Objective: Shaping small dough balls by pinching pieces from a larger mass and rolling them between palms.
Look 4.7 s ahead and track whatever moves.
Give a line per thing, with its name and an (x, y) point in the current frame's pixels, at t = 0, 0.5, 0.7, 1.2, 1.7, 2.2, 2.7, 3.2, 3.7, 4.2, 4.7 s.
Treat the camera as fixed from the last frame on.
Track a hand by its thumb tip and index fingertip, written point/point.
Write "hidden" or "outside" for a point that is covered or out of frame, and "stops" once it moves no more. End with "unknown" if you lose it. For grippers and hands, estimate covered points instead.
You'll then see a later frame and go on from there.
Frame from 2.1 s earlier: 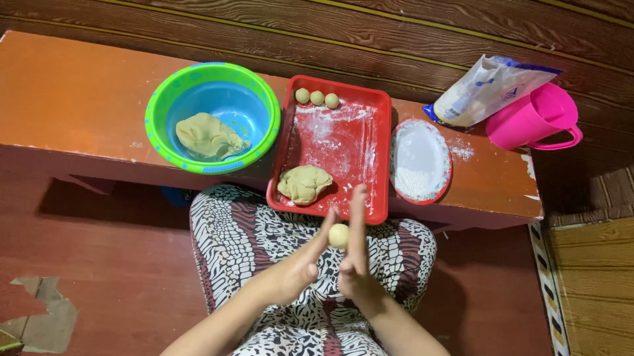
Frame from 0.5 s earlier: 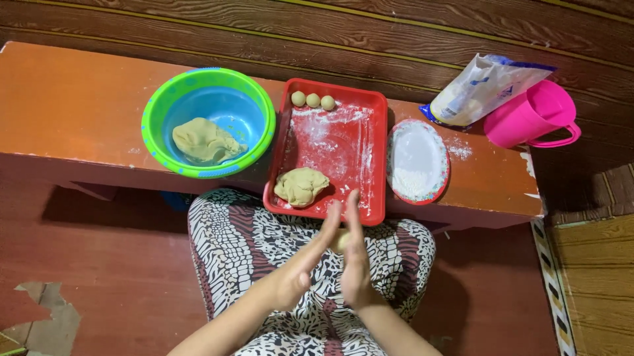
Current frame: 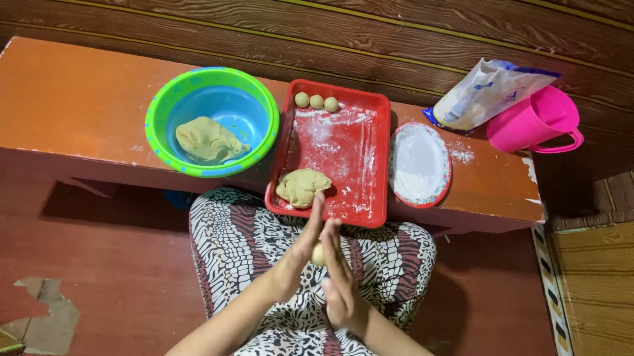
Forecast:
small piece of dough: (319, 254) (341, 259) (350, 261) (349, 263) (336, 265) (332, 265) (328, 264) stops
left hand: (307, 242)/(323, 198) (319, 239)/(330, 198) (335, 266)/(353, 230) (338, 263)/(355, 222) (326, 263)/(345, 211) (344, 275)/(353, 219) (321, 268)/(325, 204) (318, 262)/(323, 196) (310, 274)/(339, 210) (315, 257)/(328, 198) (315, 260)/(334, 199)
right hand: (326, 272)/(333, 225) (323, 277)/(328, 232) (364, 242)/(388, 195) (362, 250)/(380, 200) (345, 255)/(360, 202) (348, 256)/(363, 219) (319, 244)/(334, 207) (335, 266)/(343, 220) (338, 258)/(350, 212) (338, 249)/(350, 205) (336, 257)/(342, 215)

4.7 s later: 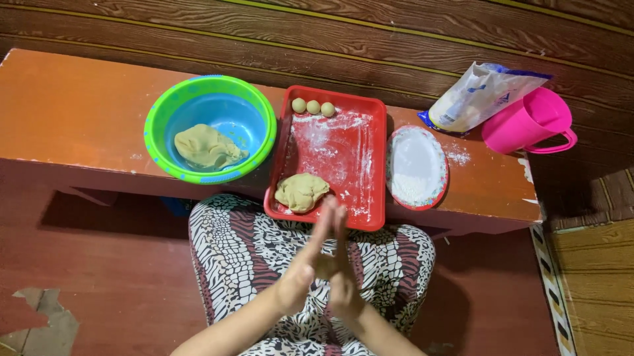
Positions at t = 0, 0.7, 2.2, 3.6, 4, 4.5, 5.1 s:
small piece of dough: (325, 267) hidden (344, 283) (339, 285) (319, 279) (311, 276) (341, 276)
left hand: (315, 264)/(334, 203) (330, 255)/(332, 209) (337, 265)/(334, 213) (325, 292)/(333, 218) (311, 284)/(317, 214) (302, 282)/(306, 208) (338, 265)/(334, 215)
right hand: (336, 261)/(342, 218) (355, 300)/(354, 240) (356, 288)/(359, 231) (356, 308)/(362, 243) (324, 277)/(338, 234) (308, 280)/(319, 228) (363, 276)/(358, 217)

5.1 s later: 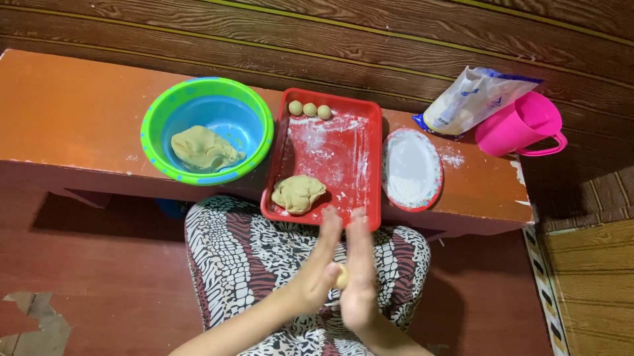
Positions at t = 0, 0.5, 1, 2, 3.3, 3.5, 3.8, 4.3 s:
small piece of dough: (341, 277) hidden hidden (327, 242) (327, 239) (324, 243) (327, 243) (330, 238)
left hand: (337, 266)/(333, 217) (334, 251)/(321, 202) (334, 249)/(330, 199) (333, 249)/(337, 229) (320, 236)/(326, 228) (323, 237)/(326, 234) (326, 240)/(330, 234) (326, 237)/(332, 225)
right hand: (363, 276)/(357, 218) (341, 282)/(344, 227) (333, 283)/(345, 231) (373, 230)/(379, 194) (336, 250)/(338, 225) (336, 249)/(336, 237) (337, 246)/(338, 233) (343, 240)/(348, 225)

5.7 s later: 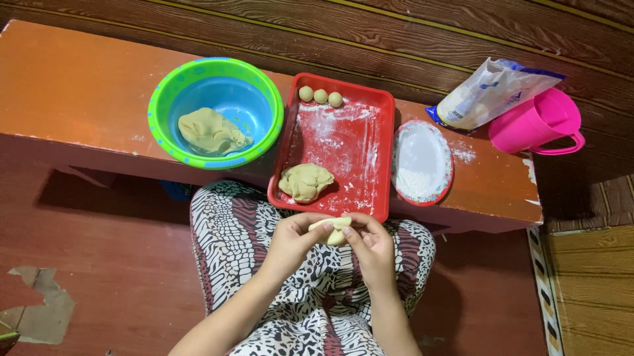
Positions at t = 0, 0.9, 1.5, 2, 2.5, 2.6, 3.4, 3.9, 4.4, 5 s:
right hand: (342, 227)/(345, 215) (324, 232)/(335, 211) (340, 229)/(336, 212) (343, 217)/(333, 206) (336, 230)/(333, 223) (334, 229)/(334, 218) (332, 229)/(341, 207) (343, 220)/(345, 210) (350, 220)/(345, 215) (341, 229)/(328, 220)

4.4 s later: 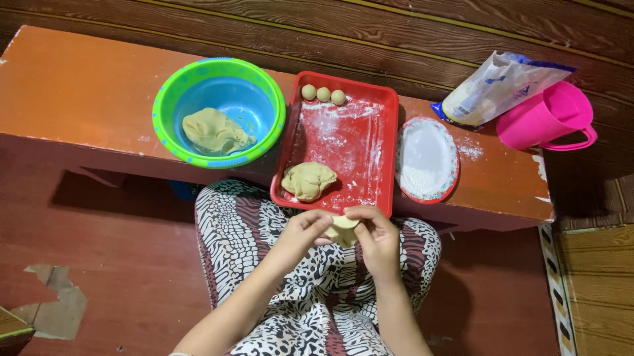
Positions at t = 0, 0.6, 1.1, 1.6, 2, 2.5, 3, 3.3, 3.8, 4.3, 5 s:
small piece of dough: (343, 229) (331, 240) (329, 229) (325, 238) (328, 234) (317, 221) (334, 228) (328, 224) (329, 229) (330, 229) (341, 234)
left hand: (331, 217)/(338, 215) (329, 222)/(341, 226) (329, 230)/(331, 223) (328, 236)/(332, 230) (324, 227)/(330, 223) (321, 222)/(326, 213) (331, 229)/(330, 224) (320, 218)/(329, 214) (324, 225)/(331, 223) (329, 232)/(335, 221) (334, 242)/(341, 233)
right hand: (350, 221)/(344, 216) (341, 230)/(328, 221) (337, 234)/(336, 217) (337, 244)/(325, 211) (335, 238)/(335, 219) (326, 234)/(324, 209) (342, 231)/(345, 217) (334, 231)/(336, 220) (334, 232)/(337, 221) (336, 231)/(335, 213) (341, 228)/(338, 217)

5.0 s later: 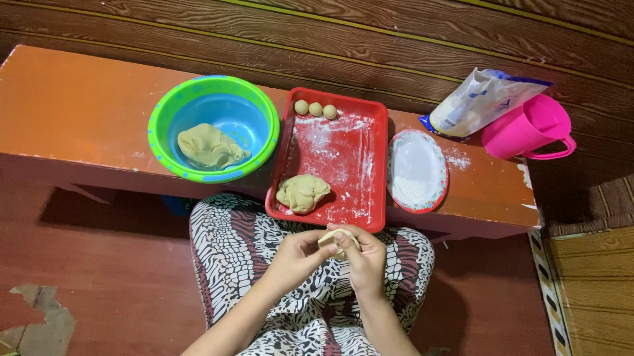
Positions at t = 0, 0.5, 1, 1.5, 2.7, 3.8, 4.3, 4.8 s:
small piece of dough: (339, 242) (337, 239) (332, 238) (333, 244) (321, 233) (313, 227) (317, 234) (328, 237)
left hand: (332, 250)/(339, 241) (333, 251)/(337, 233) (322, 239)/(325, 233) (327, 239)/(329, 231) (323, 231)/(322, 226) (320, 225)/(314, 206) (322, 223)/(309, 213) (326, 232)/(324, 204)

